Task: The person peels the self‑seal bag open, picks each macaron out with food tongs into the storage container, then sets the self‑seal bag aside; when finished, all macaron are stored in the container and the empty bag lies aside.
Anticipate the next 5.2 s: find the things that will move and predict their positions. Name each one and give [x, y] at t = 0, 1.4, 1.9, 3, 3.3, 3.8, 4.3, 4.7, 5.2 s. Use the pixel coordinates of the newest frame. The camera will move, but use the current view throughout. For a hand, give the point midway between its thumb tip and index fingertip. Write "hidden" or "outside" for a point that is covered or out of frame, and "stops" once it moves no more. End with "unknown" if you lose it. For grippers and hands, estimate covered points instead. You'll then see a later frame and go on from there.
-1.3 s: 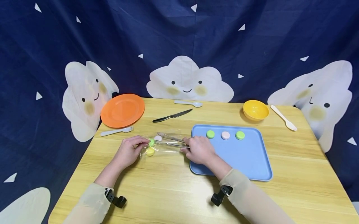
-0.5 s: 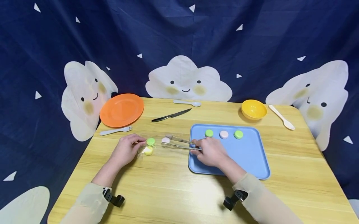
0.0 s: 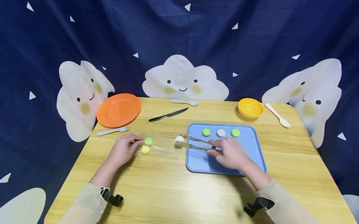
metal food tongs: [199, 144] [215, 147] [189, 148] [168, 143] [168, 144] [179, 144] [207, 144] [229, 145] [245, 152]
pale pink macaron: [179, 139] [206, 147] stops
green macaron: [148, 141] [148, 141] [148, 141] [148, 141] [150, 141] [161, 142] [187, 139] [208, 138] [223, 143]
right hand: [206, 148] [222, 153] [197, 151] [175, 149] [175, 150] [187, 150] [214, 149] [236, 153] [252, 158]

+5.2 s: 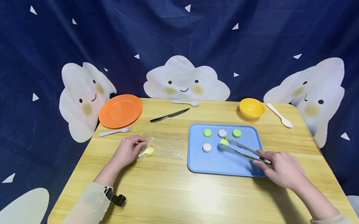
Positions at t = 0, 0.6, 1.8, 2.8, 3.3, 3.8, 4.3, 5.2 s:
metal food tongs: [247, 152] [247, 156] [195, 148] [170, 147] [169, 149] [169, 149] [178, 148] [219, 143]
yellow macaron: [149, 151] [149, 151] [149, 151] [149, 151] [148, 151] [150, 151] [159, 148] [198, 141]
right hand: [254, 159] [253, 162] [203, 151] [175, 149] [174, 152] [177, 154] [186, 151] [227, 148]

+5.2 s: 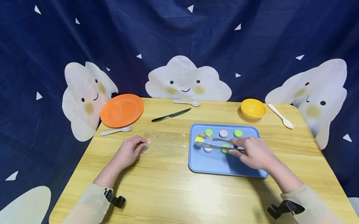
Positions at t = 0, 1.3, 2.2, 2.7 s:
metal food tongs: [220, 144] [264, 155] [271, 148] [287, 144]
yellow macaron: [199, 141] [240, 147] stops
right hand: [228, 149] [273, 161] [280, 157] [293, 156]

